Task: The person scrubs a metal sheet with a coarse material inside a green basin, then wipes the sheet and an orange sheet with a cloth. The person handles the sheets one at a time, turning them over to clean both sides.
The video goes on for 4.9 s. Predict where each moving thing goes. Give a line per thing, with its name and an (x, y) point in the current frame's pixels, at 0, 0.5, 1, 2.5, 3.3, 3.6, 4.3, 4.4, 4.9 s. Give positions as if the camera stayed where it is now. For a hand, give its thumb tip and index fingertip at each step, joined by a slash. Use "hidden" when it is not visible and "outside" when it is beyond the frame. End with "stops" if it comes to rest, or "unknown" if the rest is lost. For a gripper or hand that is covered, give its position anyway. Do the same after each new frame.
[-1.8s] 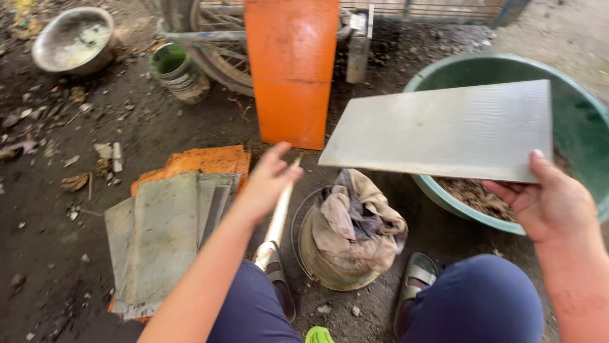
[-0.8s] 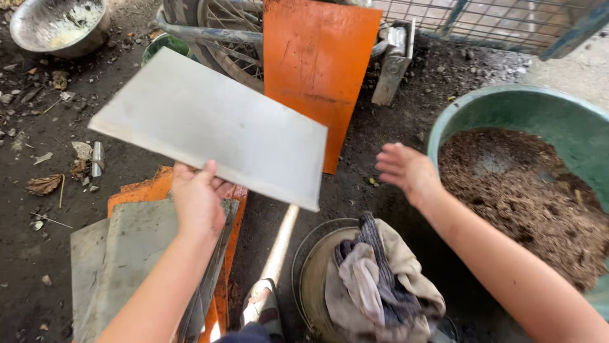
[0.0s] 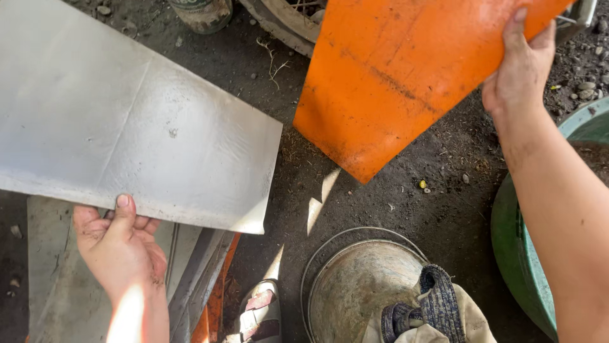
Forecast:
clean silver metal sheet: (128, 129) (149, 98) (336, 68) (351, 61) stops
orange rectangular sheet: (404, 62) (544, 94) outside outside hidden (360, 289) (272, 254) (283, 262) (396, 320)
beige and grey cloth rag: (428, 313) (428, 313) (428, 313) (428, 313) (417, 270) outside (469, 305) (481, 305) outside
left hand: (126, 195)/(104, 181) (159, 164)/(143, 149) (291, 75)/(294, 65) unknown
right hand: (519, 13)/outside outside outside outside (419, 297)/(439, 274) outside (480, 306)/(506, 280) (491, 308)/(512, 281) outside

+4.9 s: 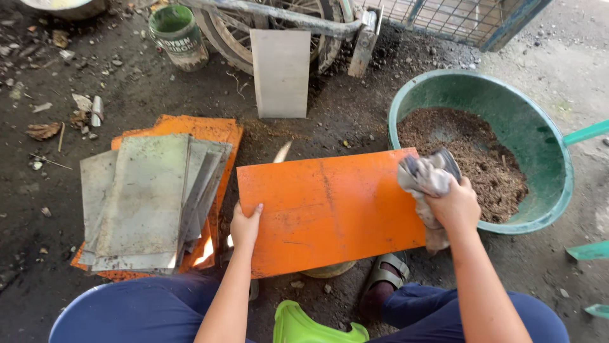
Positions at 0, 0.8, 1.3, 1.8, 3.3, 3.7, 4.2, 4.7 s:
orange rectangular sheet: (331, 212) (346, 221) (337, 231) (351, 230) (322, 210) (325, 212) (345, 208) (347, 206)
beige and grey cloth rag: (428, 191) (335, 172) (426, 174) (311, 208) (519, 216) (386, 192) (315, 174) (292, 170)
left hand: (259, 203)/(247, 201) (251, 219)/(243, 218) (250, 219)/(246, 220) (245, 212)/(243, 222) (230, 213)/(229, 223) (229, 214)/(229, 222) (242, 211)/(245, 217) (228, 270)/(245, 258)
right hand: (419, 195)/(438, 181) (305, 198)/(331, 193) (402, 185)/(421, 175) (311, 231)/(306, 214) (509, 213)/(532, 204) (356, 206)/(377, 182) (303, 198)/(308, 174) (295, 190)/(284, 157)

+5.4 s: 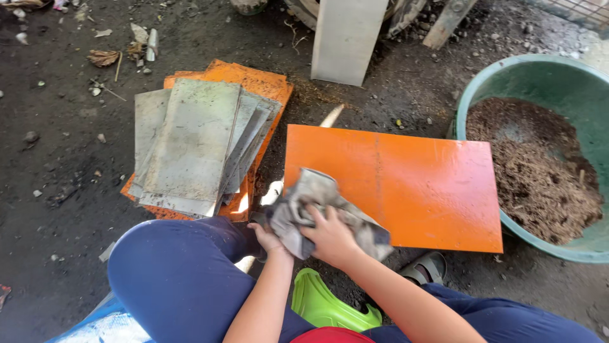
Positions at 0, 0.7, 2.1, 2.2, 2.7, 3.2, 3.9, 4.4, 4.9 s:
orange rectangular sheet: (390, 189) (387, 188) (396, 195) (396, 195) (396, 195) (401, 197) (392, 202) stops
beige and grey cloth rag: (319, 217) (350, 187) (343, 118) (387, 99) (304, 151) (330, 159) (410, 176) (517, 215) (435, 130)
left hand: (246, 221)/(272, 202) (278, 162)/(258, 157) (305, 105)/(339, 99) (259, 94)/(304, 70) (183, 61)/(194, 28) (292, 179)/(273, 163) (296, 179)/(282, 165) (294, 172)/(274, 161) (299, 141)/(292, 154)
right hand: (321, 249)/(304, 229) (332, 212)/(337, 185) (357, 137)/(355, 117) (394, 115)/(391, 94) (298, 169)/(289, 147) (315, 180)/(319, 153) (398, 194)/(398, 179) (515, 197)/(530, 190) (419, 157)/(420, 134)

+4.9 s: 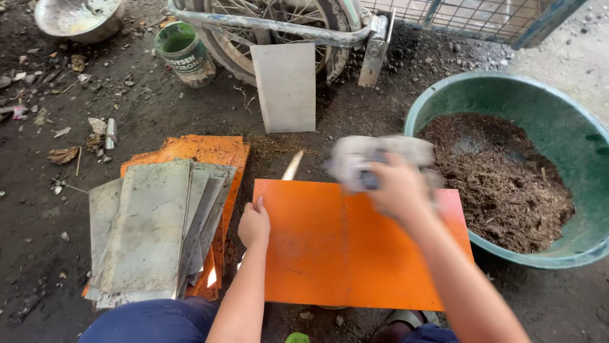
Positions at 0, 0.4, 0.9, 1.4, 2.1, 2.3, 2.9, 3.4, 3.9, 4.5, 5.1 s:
orange rectangular sheet: (360, 245) (382, 239) (344, 235) (340, 204) (345, 219) (353, 217) (344, 220) (385, 226) (380, 226) (360, 221) (369, 216)
beige and grey cloth rag: (381, 167) (313, 194) (455, 218) (498, 206) (451, 151) (264, 149) (490, 176) (279, 197) (319, 185) (394, 183) (544, 172)
left hand: (260, 199)/(257, 212) (254, 220)/(259, 235) (239, 195)/(238, 210) (220, 172)/(220, 179) (207, 194)/(216, 188) (207, 190)/(215, 188) (218, 192)/(225, 195) (227, 193)/(220, 184) (233, 191)/(234, 188) (227, 193)/(233, 191) (224, 182)/(232, 187)
right hand: (373, 195)/(368, 173) (293, 206)/(288, 193) (450, 214)/(456, 202) (492, 219)/(487, 199) (418, 175)/(425, 125) (264, 201)/(236, 136) (458, 194)/(460, 168) (254, 212)/(247, 187) (290, 196)/(288, 157) (389, 210)/(386, 174) (555, 192)/(549, 184)

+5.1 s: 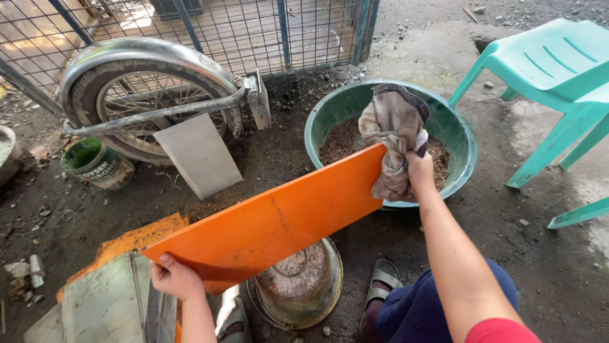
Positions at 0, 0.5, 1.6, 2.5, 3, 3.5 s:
orange rectangular sheet: (281, 217) (284, 216) (265, 222) (265, 236) (276, 193) (236, 147)
beige and grey cloth rag: (395, 138) (459, 86) (372, 181) (368, 223) (370, 162) (369, 83)
left hand: (160, 250)/(171, 254) (160, 259)/(167, 253) (185, 204)/(180, 211) (324, 198)/(311, 187) (245, 169)/(238, 165) (169, 184)/(162, 179)
right hand: (406, 148)/(403, 145) (472, 92)/(474, 77) (371, 183)/(373, 167) (369, 209)/(372, 204) (383, 152)/(374, 151) outside/(378, 2)

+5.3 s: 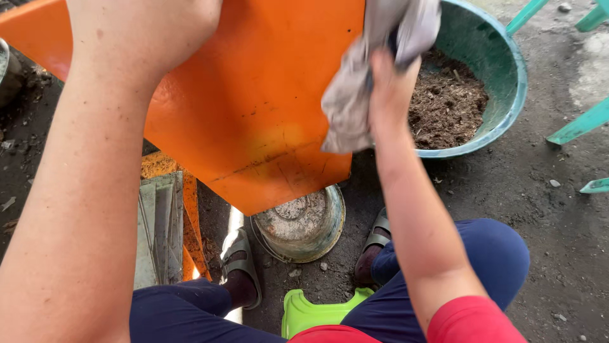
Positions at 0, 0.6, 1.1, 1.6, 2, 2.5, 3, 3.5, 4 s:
orange rectangular sheet: hidden hidden (213, 116) (303, 206) (295, 207) (298, 204) (307, 197) (297, 201) (300, 200)
beige and grey cloth rag: (376, 71) (352, 184) (401, 133) (363, 129) (235, 211) (437, 115) (268, 173) (389, 140) (399, 162)
right hand: (375, 67)/(389, 55) (358, 168)/(345, 171) (413, 111)/(401, 114) (338, 130)/(349, 121) (231, 233)/(222, 212) (415, 105)/(425, 85) (242, 206)/(245, 181) (377, 151)/(390, 138) (390, 139)/(383, 150)

